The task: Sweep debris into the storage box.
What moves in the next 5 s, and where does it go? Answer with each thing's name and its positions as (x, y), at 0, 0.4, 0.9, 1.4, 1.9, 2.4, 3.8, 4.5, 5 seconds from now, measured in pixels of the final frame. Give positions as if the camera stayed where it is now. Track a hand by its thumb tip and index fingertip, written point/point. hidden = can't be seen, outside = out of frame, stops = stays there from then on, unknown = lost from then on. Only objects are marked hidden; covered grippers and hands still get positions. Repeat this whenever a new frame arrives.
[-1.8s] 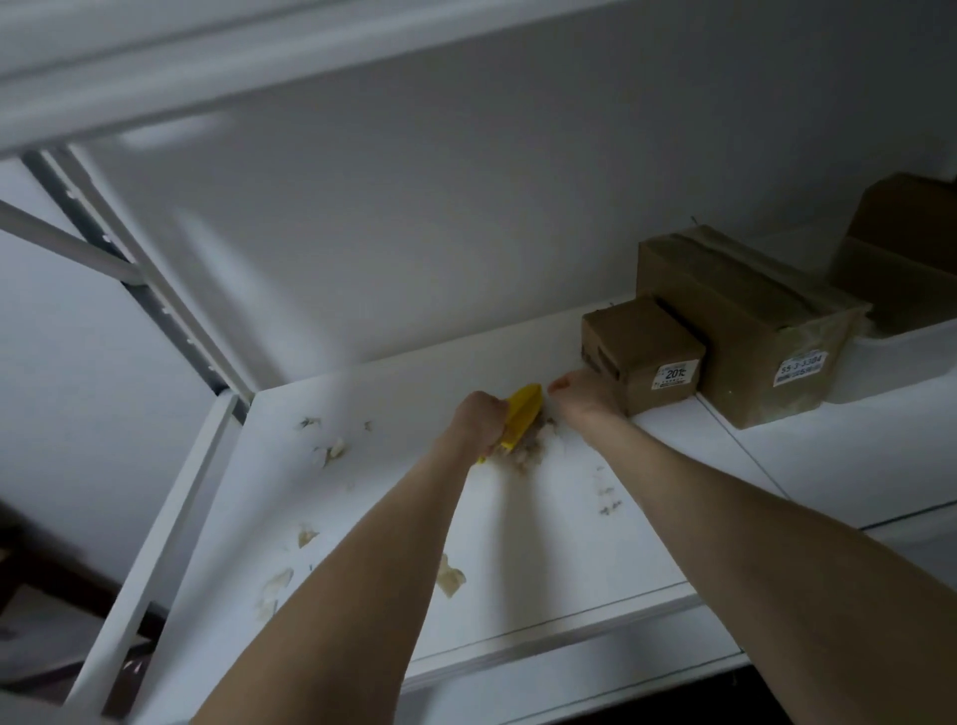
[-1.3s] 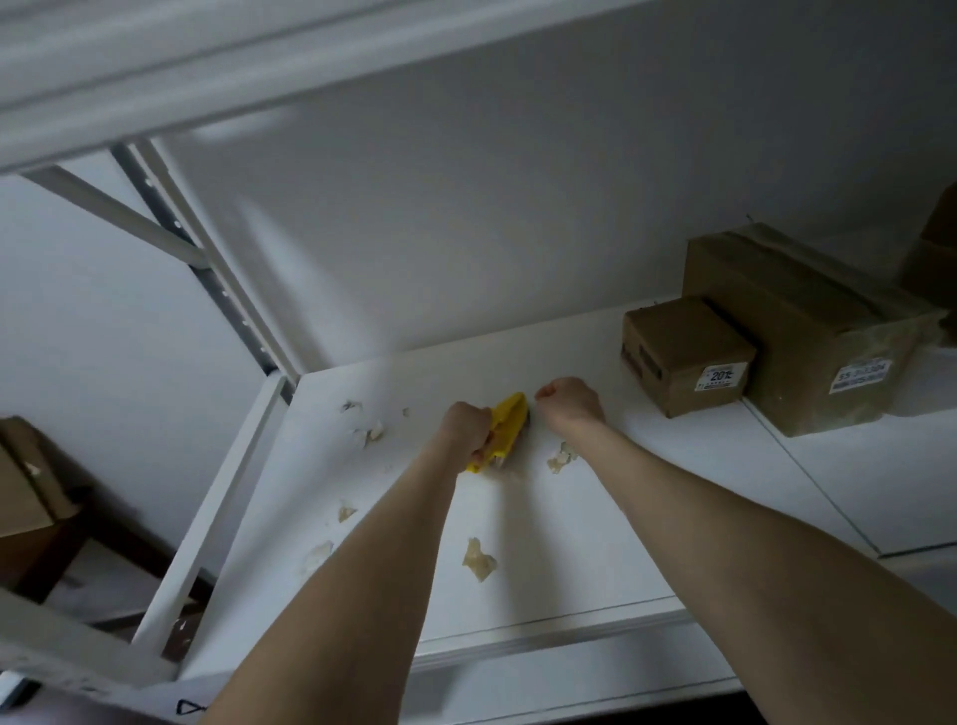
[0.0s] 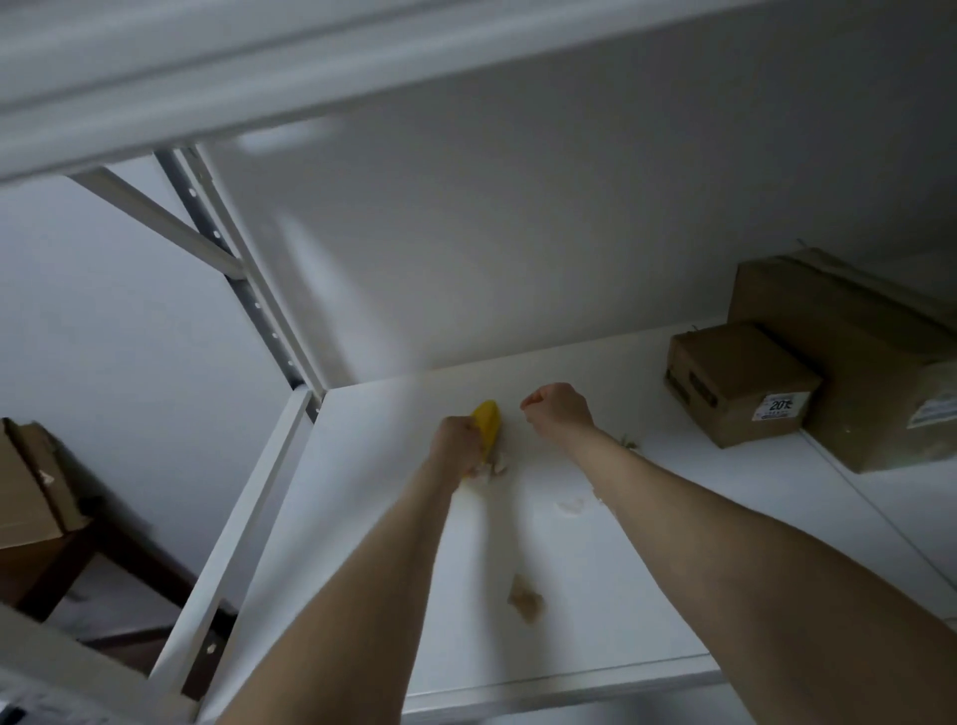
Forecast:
yellow scrub brush: (484, 429) (451, 434) (508, 421) (544, 449) (390, 473) (534, 453) (321, 559) (511, 492) (516, 516)
left hand: (473, 436)/(482, 436) (442, 430)/(445, 441) (491, 420)/(510, 432) (520, 443)/(536, 454) (393, 464)/(390, 498) (511, 454)/(530, 461) (332, 581)/(347, 587) (497, 505)/(510, 518) (514, 526)/(524, 551)
right hand: (533, 407)/(524, 409) (571, 414)/(560, 419) (606, 412)/(590, 412) (606, 414)/(592, 415) (534, 440)/(522, 440) (584, 430)/(567, 427) (512, 490)/(496, 496) (579, 480)/(556, 481) (600, 492)/(578, 492)

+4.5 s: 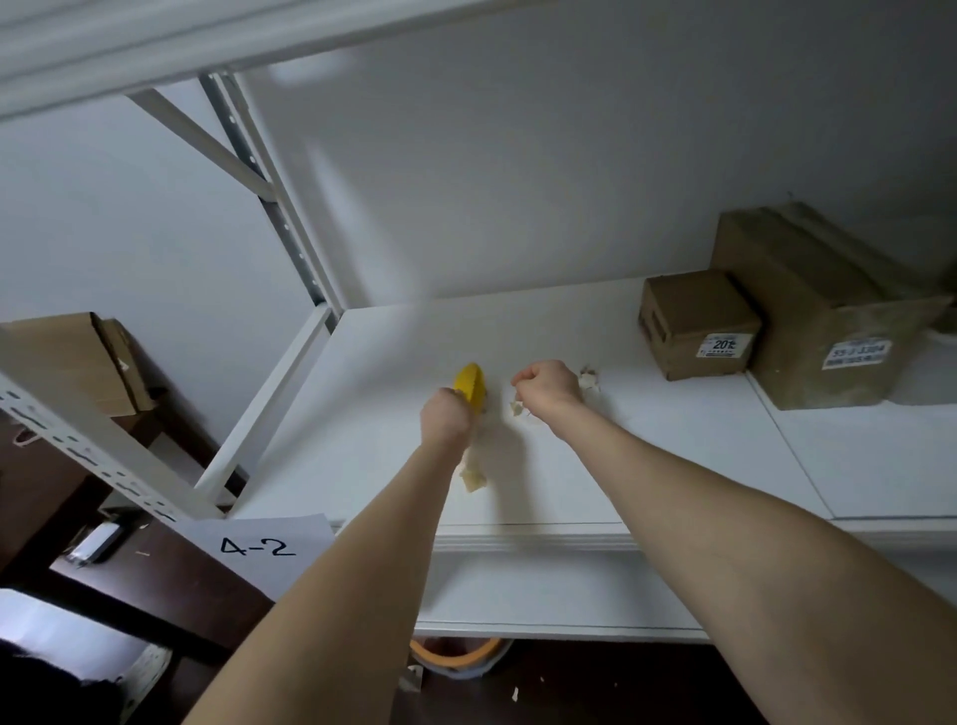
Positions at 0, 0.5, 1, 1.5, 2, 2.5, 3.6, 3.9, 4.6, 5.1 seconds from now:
yellow scrub brush: (468, 390) (465, 405) (498, 424) (488, 415) (478, 376) (529, 383) (563, 330) (593, 364) (580, 383) (579, 360)
paper scraps debris: (580, 384) (580, 384) (580, 384) (580, 384) (580, 384) (580, 384) (580, 384) (571, 394) (581, 412) (591, 428)
left hand: (454, 397)/(466, 412) (461, 411)/(469, 433) (508, 439)/(520, 448) (492, 409)/(503, 431) (486, 360)/(487, 401) (516, 376)/(518, 402) (540, 339)/(542, 342) (575, 358)/(575, 375) (564, 369)/(551, 387) (561, 353)/(555, 368)
right hand: (526, 387)/(508, 386) (538, 395)/(522, 395) (558, 400)/(538, 398) (568, 389)/(554, 396) (592, 382)/(579, 383) (606, 367)/(596, 368) (662, 378)/(658, 380) (657, 381)/(650, 381) (655, 389)/(643, 387) (663, 393)/(649, 390)

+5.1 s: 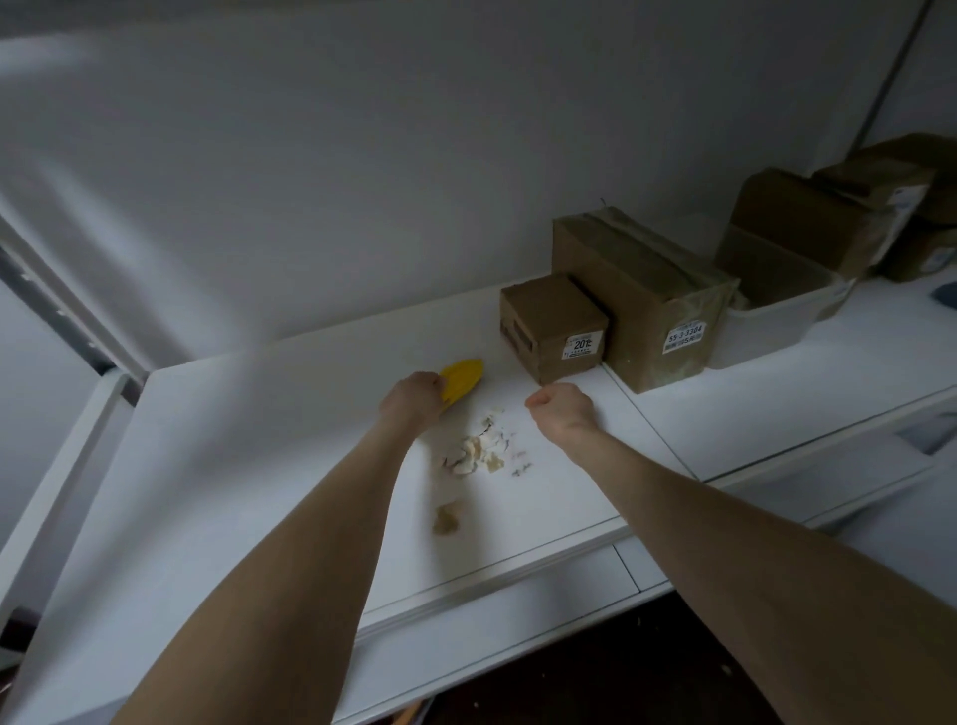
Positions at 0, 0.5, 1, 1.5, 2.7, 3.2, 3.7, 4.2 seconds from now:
yellow scrub brush: (455, 384) (461, 376) (450, 390) (459, 422) (425, 443) (373, 466) (471, 451) (498, 445)
paper scraps debris: (481, 450) (481, 450) (481, 450) (481, 470) (486, 481) (486, 481) (508, 488) (518, 489)
left hand: (435, 381)/(432, 397) (441, 371)/(439, 397) (425, 381)/(425, 411) (437, 401)/(432, 429) (407, 435)/(409, 463) (365, 477)/(387, 503) (456, 465)/(474, 492) (479, 435)/(470, 471)
right hand: (542, 403)/(528, 401) (545, 399)/(531, 398) (543, 394)/(533, 392) (538, 400)/(525, 402) (529, 433)/(535, 445) (523, 445)/(527, 452) (541, 441)/(545, 447) (543, 429)/(541, 431)

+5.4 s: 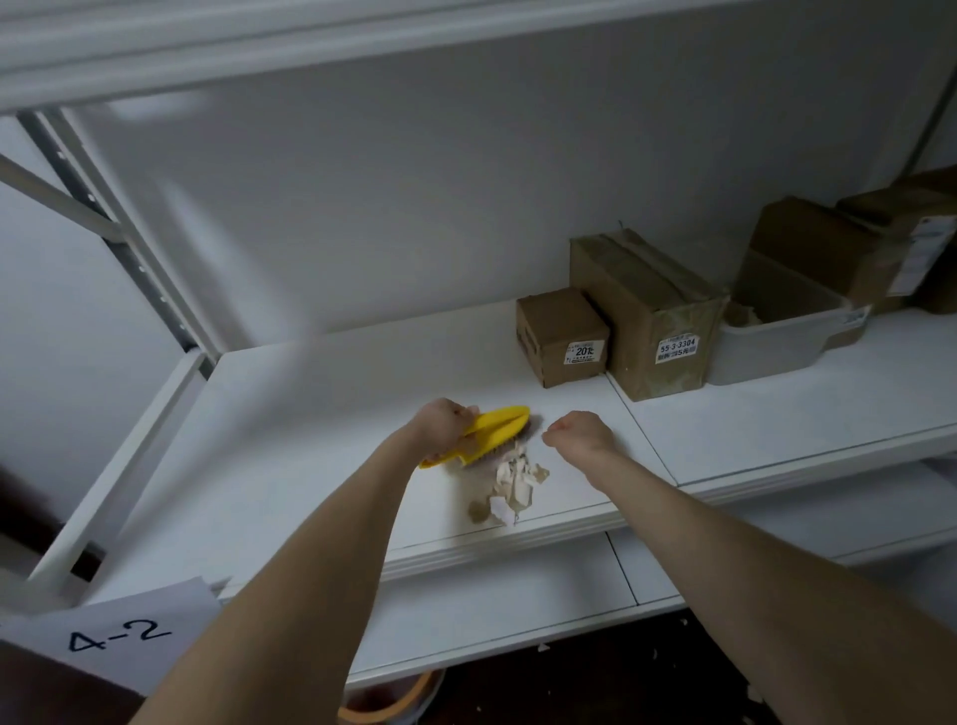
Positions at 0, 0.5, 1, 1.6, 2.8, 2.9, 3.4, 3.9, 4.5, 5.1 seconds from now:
yellow scrub brush: (486, 435) (477, 412) (471, 422) stops
translucent plastic storage box: (778, 317) (778, 317) (778, 317) (778, 317) (778, 317) (778, 317) (773, 311) (748, 316) (795, 389) (766, 488)
left hand: (474, 401)/(457, 431) (457, 387)/(452, 415) (450, 388)/(441, 420) (450, 399)/(448, 429) (679, 371)/(679, 372) (715, 386)/(708, 383) (705, 365)/(687, 351) (709, 305)/(699, 336) (735, 378)/(730, 388) (676, 456)/(670, 456)
right hand: (552, 434)/(559, 439) (512, 398)/(532, 390) (531, 456)/(537, 460) (553, 437)/(559, 454) (706, 378)/(702, 381) (740, 372)/(738, 374) (759, 320)/(763, 345) (745, 337)/(744, 343) (921, 363)/outside (902, 468)/(900, 482)

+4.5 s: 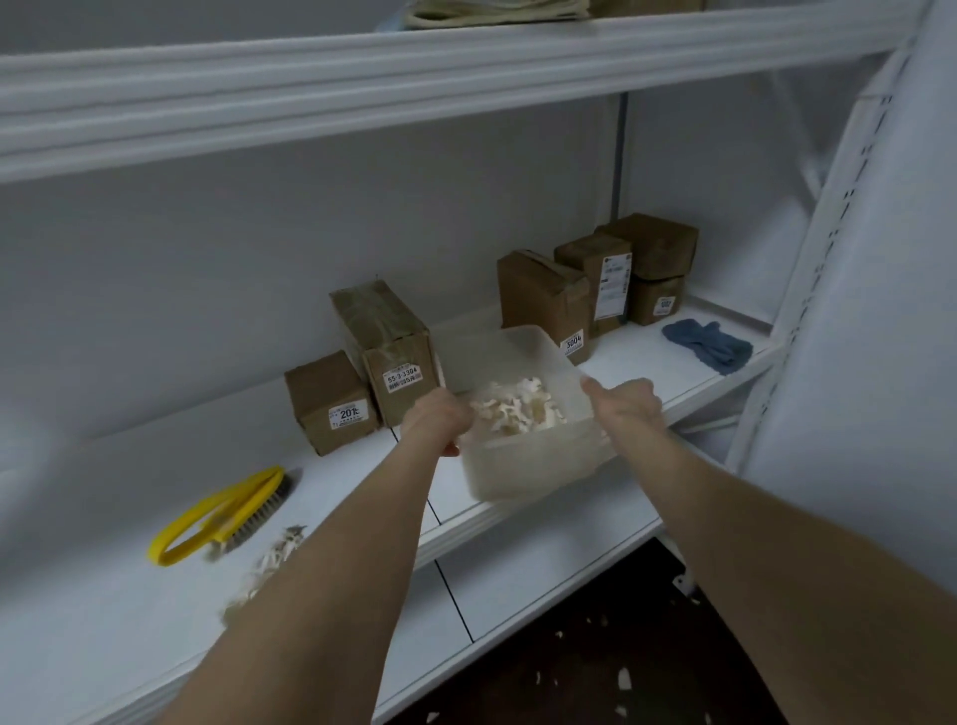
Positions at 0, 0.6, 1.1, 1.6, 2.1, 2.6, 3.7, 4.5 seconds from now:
yellow scrub brush: (223, 516) (223, 516) (223, 516) (223, 516) (223, 516) (223, 516) (172, 565) (224, 518)
translucent plastic storage box: (517, 414) (493, 508) (476, 576) (466, 604) outside (390, 677) (348, 680) (340, 686)
left hand: (460, 416)/(460, 426) (405, 504)/(407, 504) (399, 547)/(399, 532) (363, 584)/(394, 562) (378, 627)/(383, 598) (251, 543)/(242, 516) (180, 531)/(169, 581) (202, 533)/(217, 526)
right hand: (586, 377)/(625, 395) (578, 467)/(577, 479) (583, 510)/(586, 506) (551, 541)/(567, 525) (554, 623)/(560, 627) (459, 654)/(469, 641) (400, 634)/(406, 629) (382, 667)/(398, 651)

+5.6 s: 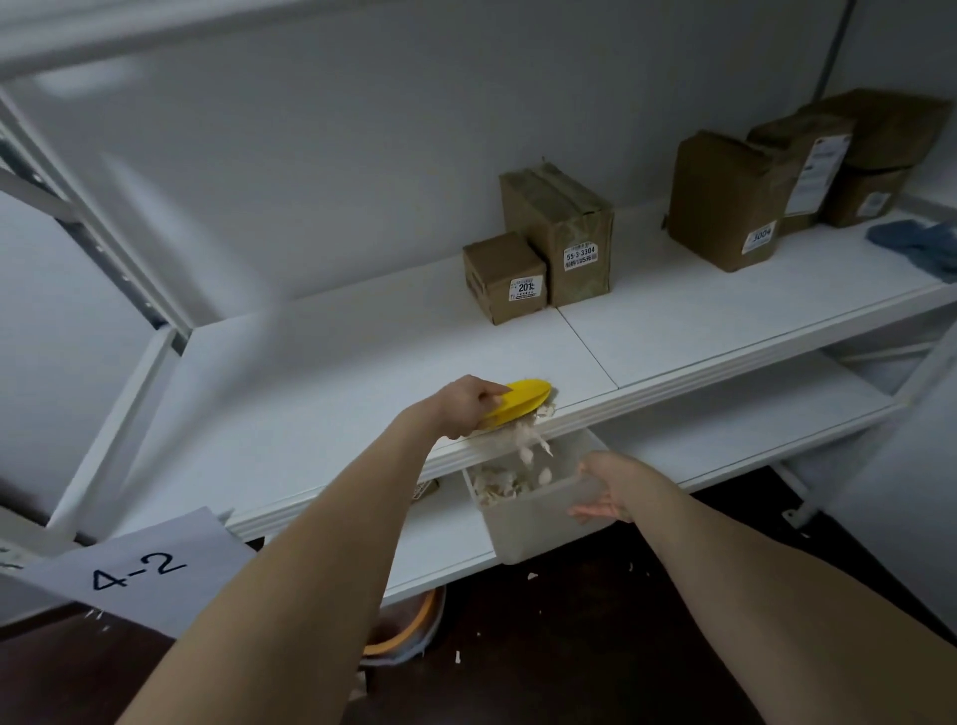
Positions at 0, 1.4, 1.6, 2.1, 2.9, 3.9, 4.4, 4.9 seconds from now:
yellow scrub brush: (511, 404) (407, 345) (454, 360) (463, 380) (519, 411) (544, 413) (529, 394) (516, 385)
paper scraps debris: (529, 435) (504, 481) stops
left hand: (493, 394)/(507, 389) (413, 345)/(407, 358) (449, 366)/(446, 366) (448, 382)/(458, 377) (500, 403)/(508, 415) (518, 399)/(524, 423) (508, 389)/(516, 404) (495, 381)/(501, 395)
right hand: (576, 476)/(585, 481) (554, 470)/(566, 472) (556, 470)/(570, 473) (560, 480)/(575, 485) (570, 486)/(579, 495) (582, 479)/(593, 484) stops

